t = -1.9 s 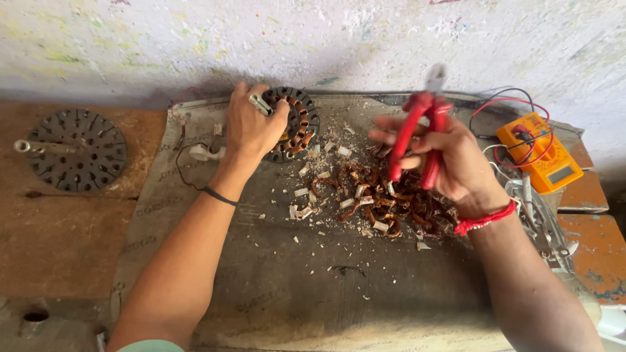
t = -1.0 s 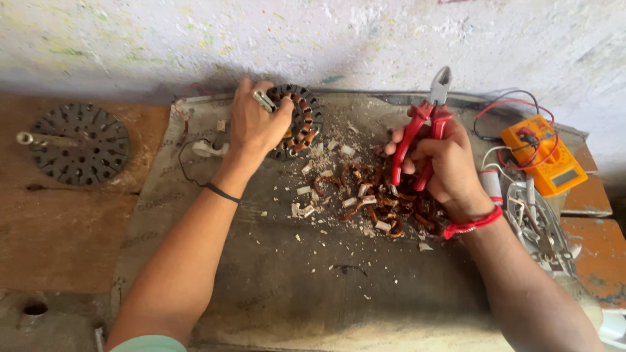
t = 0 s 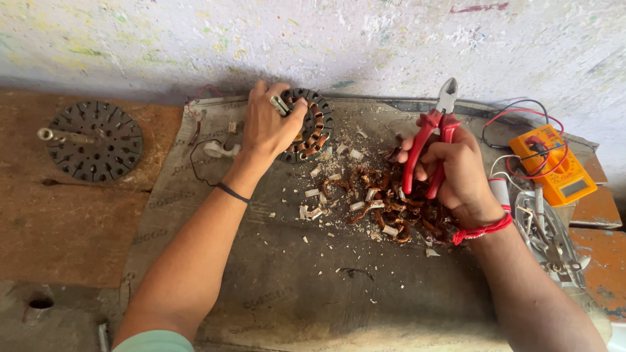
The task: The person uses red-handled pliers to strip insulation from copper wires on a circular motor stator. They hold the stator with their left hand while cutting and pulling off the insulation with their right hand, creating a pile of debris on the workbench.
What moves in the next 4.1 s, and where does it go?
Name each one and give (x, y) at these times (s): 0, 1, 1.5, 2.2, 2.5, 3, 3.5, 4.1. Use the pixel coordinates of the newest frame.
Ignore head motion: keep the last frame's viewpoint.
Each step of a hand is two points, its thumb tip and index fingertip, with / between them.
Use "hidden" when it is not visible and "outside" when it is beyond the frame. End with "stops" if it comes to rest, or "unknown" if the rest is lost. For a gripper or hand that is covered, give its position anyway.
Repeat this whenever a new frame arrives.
red-handled pliers: (436, 130) (356, 201) (350, 198) (352, 194) (354, 193) (355, 191) (339, 186) (398, 148)
left hand: (301, 104)/(285, 91) (299, 107)/(296, 94) (300, 111)/(298, 101) (297, 122)/(298, 98) (292, 123)/(294, 97) (285, 118)/(288, 92) (287, 107)/(289, 96) (305, 103)/(279, 95)
right hand: (430, 155)/(420, 125) (377, 225)/(338, 182) (367, 219)/(334, 172) (356, 209)/(345, 192) (358, 204)/(353, 209) (357, 202)/(348, 201) (348, 202)/(342, 201) (401, 139)/(385, 131)

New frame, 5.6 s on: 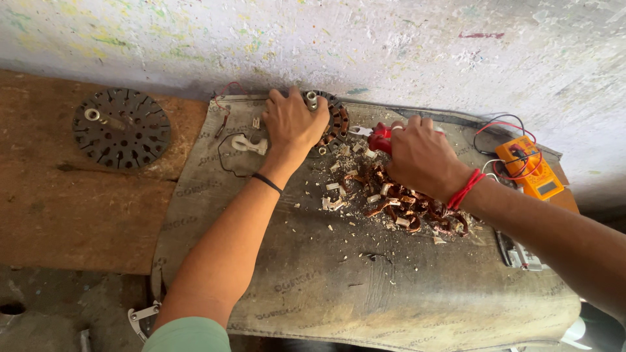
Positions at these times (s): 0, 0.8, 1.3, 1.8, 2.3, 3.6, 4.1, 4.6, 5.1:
red-handled pliers: (381, 139) (384, 144) (373, 136) (382, 151) (376, 145) (362, 137) (371, 145) (441, 107) (438, 123)
left hand: (321, 99)/(294, 95) (318, 96)/(300, 104) (315, 96)/(295, 100) (317, 94)/(299, 88) (308, 91)/(304, 113) (307, 101)/(298, 110) (303, 100)/(296, 112) (307, 104)/(303, 116) (293, 93)/(316, 91)
right hand: (399, 157)/(404, 142) (393, 161)/(382, 160) (385, 144)/(389, 127) (396, 163)/(376, 163) (390, 163)/(387, 165) (381, 143)/(386, 147) (387, 157)/(371, 156) (438, 112)/(415, 103) (430, 140)/(421, 117)

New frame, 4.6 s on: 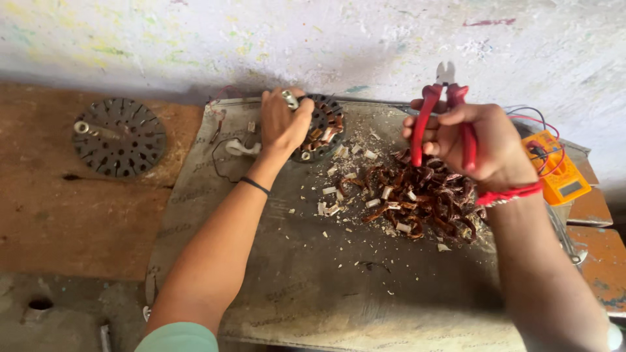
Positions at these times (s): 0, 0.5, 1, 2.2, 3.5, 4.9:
red-handled pliers: (444, 108) (443, 125) (395, 143) (382, 135) (363, 126) (380, 136)
left hand: (304, 105)/(302, 117) (288, 94)/(314, 91) (302, 97)/(331, 93) (296, 98)/(295, 118) (298, 98)/(298, 116) (299, 103)/(300, 117)
right hand: (440, 114)/(416, 104) (434, 143)/(425, 118) (390, 169)/(384, 143) (387, 148)/(386, 111) (373, 130)/(381, 111) (391, 149)/(389, 154)

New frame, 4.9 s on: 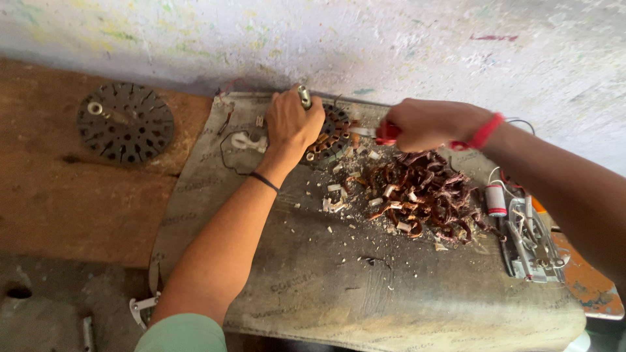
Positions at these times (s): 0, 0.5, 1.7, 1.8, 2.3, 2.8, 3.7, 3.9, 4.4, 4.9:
red-handled pliers: (387, 134) (434, 151) (377, 138) (389, 148) (375, 134) (384, 144) (375, 120) (380, 126) (370, 118) (377, 139)
left hand: (309, 99)/(308, 114) (312, 98)/(309, 101) (319, 106)/(312, 105) (318, 98)/(312, 96) (310, 96)/(308, 91) (312, 104)/(310, 102) (311, 103)/(307, 98) (310, 103)/(307, 96) (313, 102)/(310, 97) (317, 106)/(312, 90)
right hand: (398, 146)/(395, 152) (449, 162)/(442, 158) (384, 141)/(393, 155) (397, 154)/(387, 160) (382, 139)/(391, 141) (396, 158)/(392, 156) (386, 122)/(394, 130) (401, 131)/(389, 137) (372, 125)/(371, 110) (391, 148)/(373, 155)

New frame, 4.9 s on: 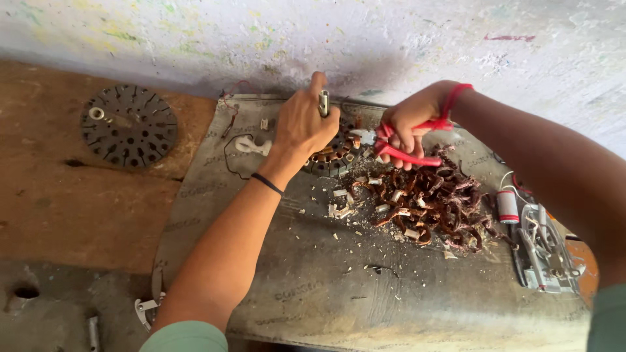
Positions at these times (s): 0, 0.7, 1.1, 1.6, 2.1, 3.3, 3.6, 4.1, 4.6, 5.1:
red-handled pliers: (389, 143) (386, 128) (381, 133) (392, 140) (390, 134) (527, 120) (436, 131) (400, 147) (396, 149) (394, 152)
motor stator with copper windings: (328, 143) (328, 142) (327, 144) (328, 144) (332, 143) (333, 143) (328, 121) (331, 126) (334, 127) (337, 127)
left hand: (326, 108)/(322, 92) (321, 104)/(319, 99) (324, 106)/(320, 96) (324, 107)/(320, 94) (327, 104)/(322, 89) (360, 121)/(319, 102) (336, 107)/(318, 79) (339, 118)/(333, 100) (341, 115)/(338, 93) (346, 114)/(340, 92)
right hand: (404, 153)/(384, 159) (405, 138)/(387, 119) (400, 137)/(403, 140) (416, 148)/(396, 149) (394, 139)/(407, 127) (522, 110)/(506, 102) (437, 156)/(427, 119) (415, 172)/(406, 132) (406, 159)/(398, 136) (419, 156)/(397, 138)

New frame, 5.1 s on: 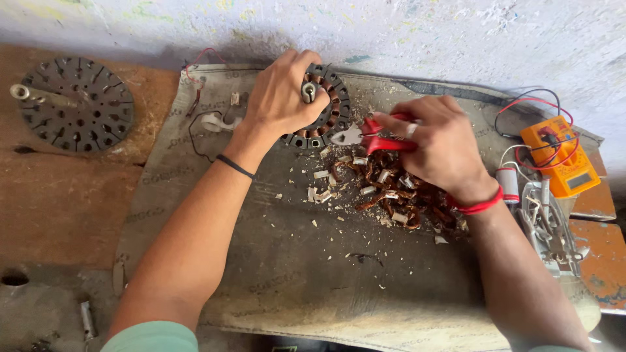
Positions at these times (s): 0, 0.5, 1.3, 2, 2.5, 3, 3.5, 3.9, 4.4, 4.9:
red-handled pliers: (376, 135) (372, 136) (426, 120) (406, 119) (393, 130) (373, 127) (399, 131) (380, 114) (366, 106) (373, 105)
left hand: (322, 90)/(315, 64) (321, 90)/(313, 67) (321, 79)/(292, 65) (332, 89)/(300, 68) (330, 88)/(301, 70) (325, 86)/(299, 68) (308, 77)/(298, 87) (323, 87)/(309, 70) (326, 99)/(312, 68) (325, 99)/(309, 66)
right hand: (405, 139)/(379, 118) (394, 137)/(369, 117) (421, 140)/(405, 118) (398, 158)/(387, 142) (393, 132)/(384, 113) (377, 149)/(400, 108) (386, 129)/(424, 100) (362, 114)/(364, 56) (345, 115)/(381, 67) (354, 110)/(394, 66)

